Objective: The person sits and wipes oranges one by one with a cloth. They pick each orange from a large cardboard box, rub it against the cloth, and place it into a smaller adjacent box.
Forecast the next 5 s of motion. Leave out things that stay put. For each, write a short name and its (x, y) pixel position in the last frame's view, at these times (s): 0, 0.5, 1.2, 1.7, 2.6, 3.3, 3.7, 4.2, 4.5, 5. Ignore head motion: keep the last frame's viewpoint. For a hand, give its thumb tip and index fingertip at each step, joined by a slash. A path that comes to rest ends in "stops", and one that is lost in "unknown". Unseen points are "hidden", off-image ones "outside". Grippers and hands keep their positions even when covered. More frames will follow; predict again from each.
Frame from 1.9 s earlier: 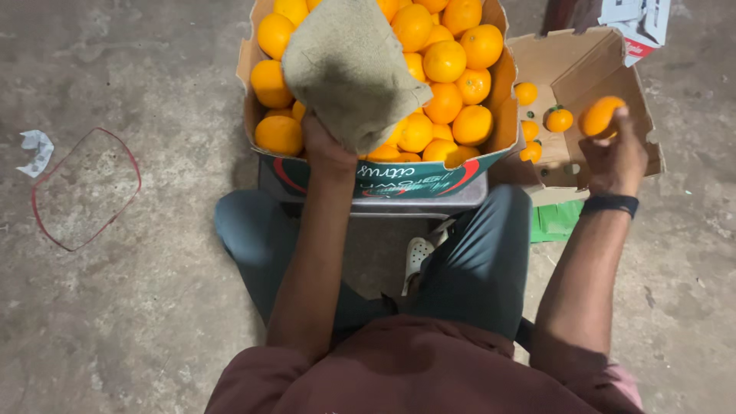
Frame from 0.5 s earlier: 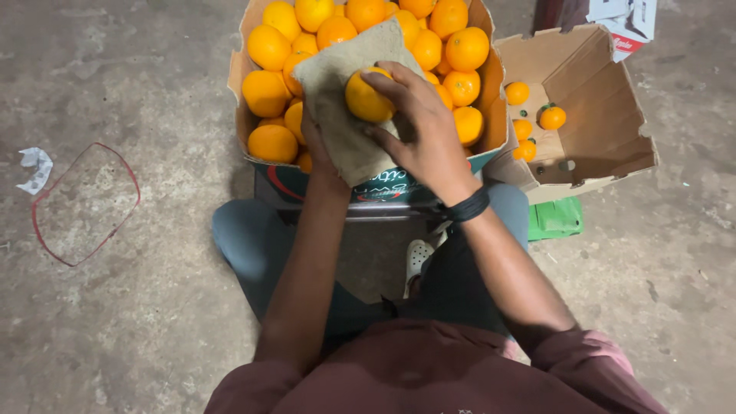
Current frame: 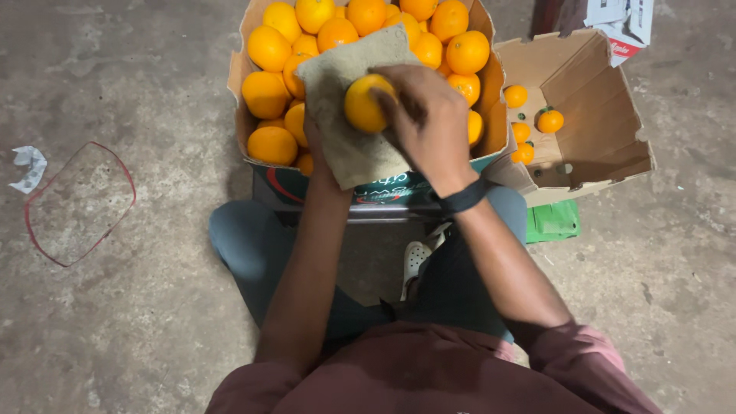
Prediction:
yellowish orange: (369, 103) (363, 118) (363, 122) (367, 101) (362, 129) (371, 128) (368, 93) (375, 95) (365, 118) (385, 120)
right hand: (375, 101)/(380, 73) (373, 109)/(375, 98) (357, 110)/(376, 103) (364, 123)/(379, 78) (363, 145)/(371, 102) (369, 125)/(373, 96) (367, 126)/(370, 69) (373, 105)/(377, 66) (365, 143)/(368, 87) (386, 148)/(370, 88)

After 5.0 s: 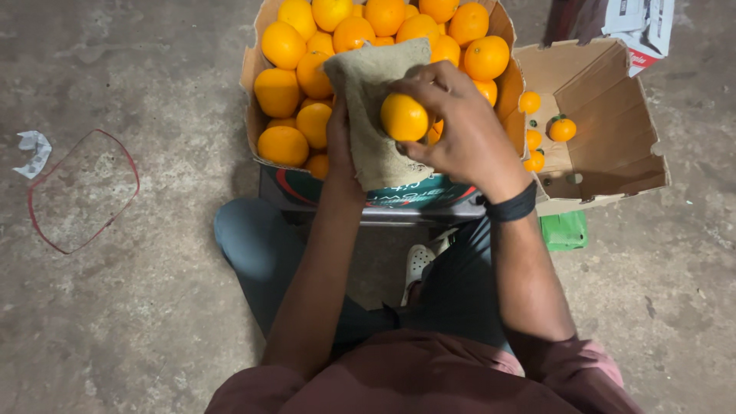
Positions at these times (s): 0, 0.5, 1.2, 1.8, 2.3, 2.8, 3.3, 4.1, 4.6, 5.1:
yellowish orange: (405, 116) (390, 104) (483, 66) hidden hidden hidden hidden hidden hidden hidden
orange: (486, 58) (486, 58) (486, 58) (486, 58) (486, 47) (471, 46) (373, 95) (377, 96) (367, 123) (362, 139)
right hand: (405, 145)/(393, 83) (387, 140)/(389, 88) (471, 90)/(506, 46) (547, 87)/(561, 72) (469, 72)/(478, 29) (462, 68)/(486, 17) (385, 137)/(386, 73) (389, 108)/(404, 64) (390, 111)/(397, 92) (381, 150)/(387, 104)

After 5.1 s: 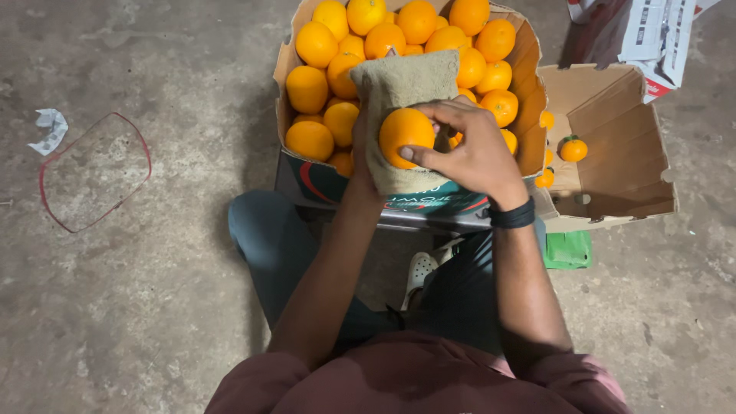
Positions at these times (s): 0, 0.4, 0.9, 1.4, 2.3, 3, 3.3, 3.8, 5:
orange: (407, 137) (418, 108) (414, 107) (423, 106) (416, 136) (413, 119) (429, 109) (438, 100) (426, 113)
right hand: (408, 154)/(416, 111) (414, 136)/(428, 83) (429, 107)/(440, 82) (423, 119)/(432, 83) (420, 153)/(424, 106) (433, 103)/(430, 81) (417, 138)/(444, 86) (440, 132)/(454, 65) (445, 106)/(457, 79)

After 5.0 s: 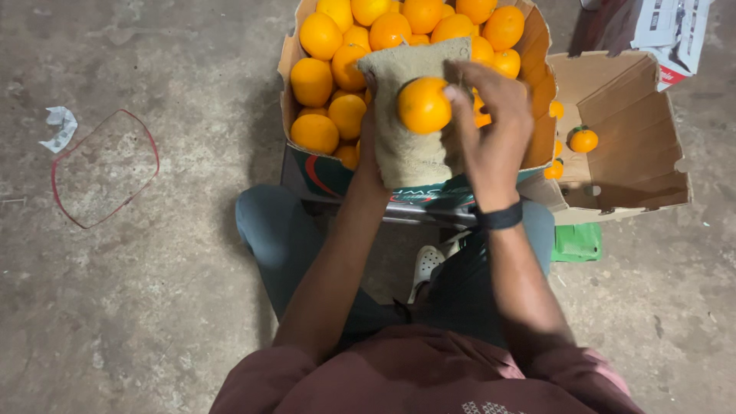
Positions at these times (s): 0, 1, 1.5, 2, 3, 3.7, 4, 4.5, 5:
orange: (424, 105) (444, 93) (424, 115) (433, 93) (427, 83) (422, 103) (418, 119) (416, 129) (413, 107)
right hand: (444, 97)/(456, 69) (432, 125)/(465, 67) (428, 153)/(432, 82) (420, 125)/(425, 69) (426, 129)/(418, 92) (431, 130)/(429, 65) (419, 147)/(416, 84) (421, 145)/(413, 85) (405, 136)/(421, 78)

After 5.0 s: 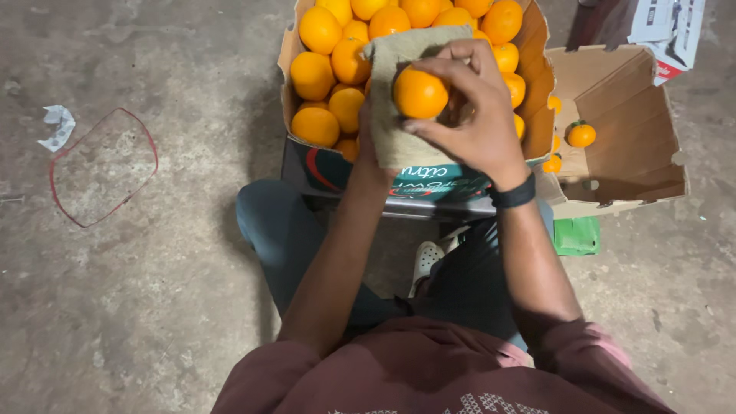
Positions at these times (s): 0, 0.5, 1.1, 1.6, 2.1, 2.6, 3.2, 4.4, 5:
beige cloth: (416, 97) (424, 92) (435, 92) (435, 94) (431, 92) (436, 94) (440, 108) stops
orange: (421, 92) (425, 122) (553, 57) hidden hidden hidden (582, 181) stops
orange: (509, 90) (509, 90) (509, 90) (509, 90) (511, 85) (522, 72) (445, 88) (447, 93) (436, 113)
right hand: (411, 123)/(428, 64) (427, 153)/(422, 90) (536, 88)/(578, 49) (569, 77)/(589, 51) (485, 122)/(486, 74) (505, 100)/(537, 49) (431, 123)/(455, 62) (454, 92)/(467, 63) (446, 100)/(457, 84)

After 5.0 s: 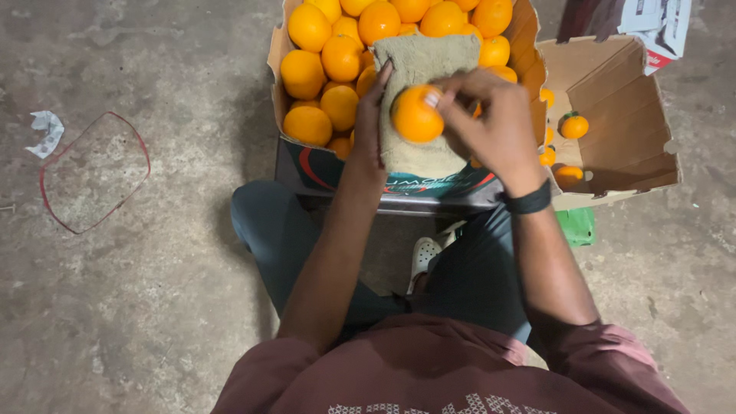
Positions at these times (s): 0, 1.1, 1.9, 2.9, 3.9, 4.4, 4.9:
orange: (419, 114) (419, 91) (433, 94) (421, 93) (423, 107) (419, 114) (422, 96)
right hand: (431, 100)/(441, 83) (412, 117)/(439, 66) (424, 118)/(428, 65) (415, 125)/(420, 69) (422, 134)/(429, 74) (420, 140)/(421, 75) (415, 131)/(437, 55)

